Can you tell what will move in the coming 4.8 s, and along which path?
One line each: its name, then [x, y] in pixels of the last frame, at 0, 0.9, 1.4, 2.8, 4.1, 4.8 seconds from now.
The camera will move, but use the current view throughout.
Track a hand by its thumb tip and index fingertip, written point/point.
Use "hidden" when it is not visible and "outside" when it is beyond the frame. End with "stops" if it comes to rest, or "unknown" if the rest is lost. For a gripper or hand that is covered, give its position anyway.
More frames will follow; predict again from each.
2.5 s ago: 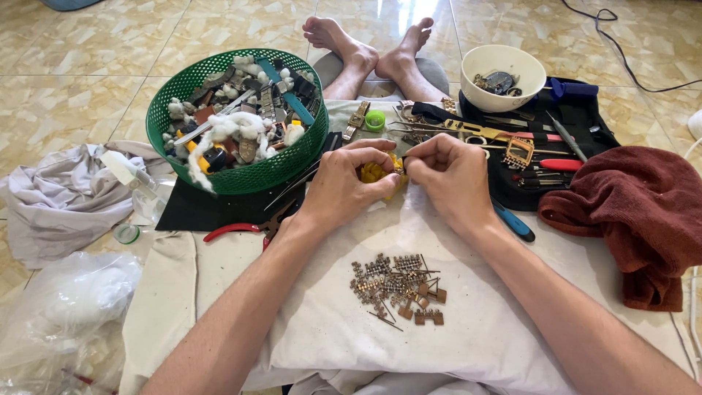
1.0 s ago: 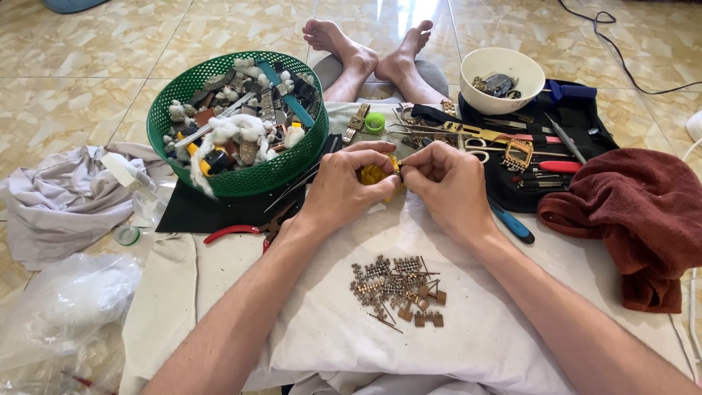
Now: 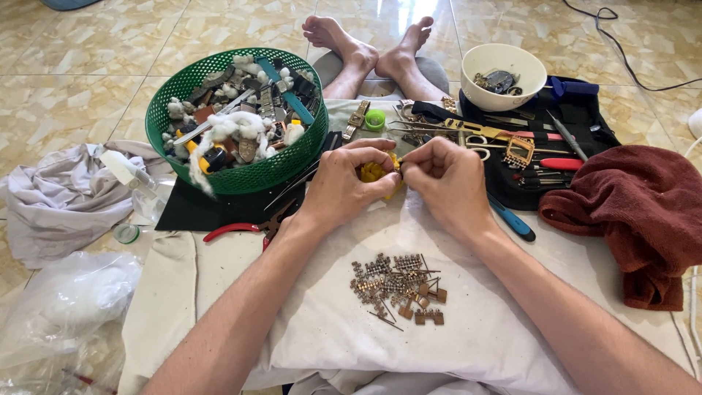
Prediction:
right hand: [411, 173]/[404, 161] [417, 170]/[408, 156] [412, 174]/[405, 161] [416, 166]/[408, 155] [409, 169]/[400, 156] [419, 158]/[412, 147]

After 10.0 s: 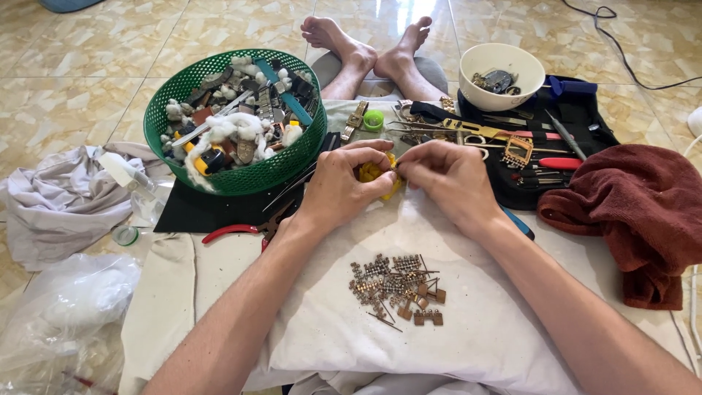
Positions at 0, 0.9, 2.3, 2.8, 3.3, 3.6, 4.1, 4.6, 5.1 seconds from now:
small dark piece of sandpaper: [398, 169] [403, 164] [398, 167] [397, 171] [411, 161] [403, 164] [398, 170] [406, 164] [404, 163]
right hand: [404, 172]/[398, 162] [409, 166]/[402, 153] [405, 170]/[398, 158] [403, 171]/[396, 159] [415, 161]/[410, 151] [408, 163]/[404, 153] [404, 170]/[396, 159] [410, 164]/[403, 154] [409, 165]/[401, 153]

